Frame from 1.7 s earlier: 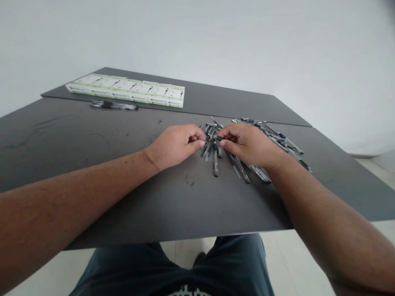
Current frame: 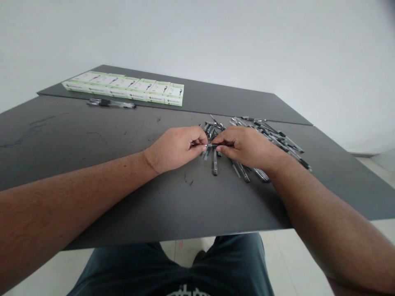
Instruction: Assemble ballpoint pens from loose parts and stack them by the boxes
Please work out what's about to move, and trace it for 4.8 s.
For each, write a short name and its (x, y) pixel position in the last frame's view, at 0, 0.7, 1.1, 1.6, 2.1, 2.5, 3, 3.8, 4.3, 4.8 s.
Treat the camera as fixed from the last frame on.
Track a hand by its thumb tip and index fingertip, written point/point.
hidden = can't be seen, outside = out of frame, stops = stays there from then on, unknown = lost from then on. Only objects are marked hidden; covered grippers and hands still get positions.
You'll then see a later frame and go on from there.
right hand: (217, 148)/(210, 148) (216, 148)/(207, 149) (216, 147)/(207, 147) (217, 151)/(208, 148) (217, 149)/(209, 144) (218, 148)/(216, 148) (217, 148)/(216, 150) stops

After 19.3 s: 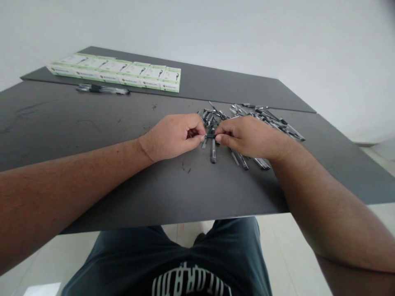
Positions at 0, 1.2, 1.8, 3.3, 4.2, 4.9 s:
clear pen barrel with black grip: (211, 136) (211, 136) (211, 136) (222, 114) (219, 117) (218, 119)
small silver pen tip: (204, 136) (205, 136) (204, 136) (215, 111) (212, 115) (211, 116)
left hand: (199, 138)/(200, 138) (199, 138)/(200, 138) (200, 139)/(200, 139) (195, 138)/(203, 131) (202, 149)/(205, 147) (201, 148)/(204, 151)
right hand: (217, 138)/(217, 143) (217, 138)/(217, 144) (217, 140)/(216, 141) (225, 117)/(222, 122) (223, 121)/(220, 125) (222, 122)/(219, 125)

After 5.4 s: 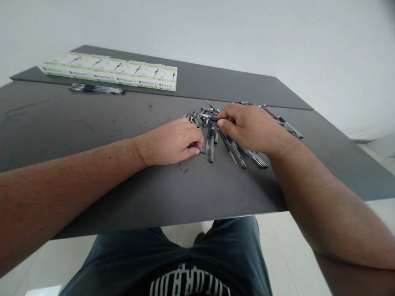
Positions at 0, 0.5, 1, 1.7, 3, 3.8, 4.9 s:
clear pen barrel with black grip: (215, 119) (216, 121) (215, 127) (213, 131) stops
small silver pen tip: (208, 117) (208, 118) (206, 125) (205, 130) hidden hidden hidden
clear pen cap with black clip: (200, 150) (199, 141) (196, 131) (198, 131) (201, 134) (202, 135) (204, 132)
left hand: (197, 149)/(196, 151) (189, 142)/(196, 137) (188, 135)/(191, 124) (188, 136)/(193, 126) (192, 139)/(198, 129) (193, 139)/(199, 130) (197, 134)/(197, 132)
right hand: (219, 122)/(216, 124) (219, 124)/(215, 124) (220, 128)/(215, 130) (220, 134)/(214, 135) stops

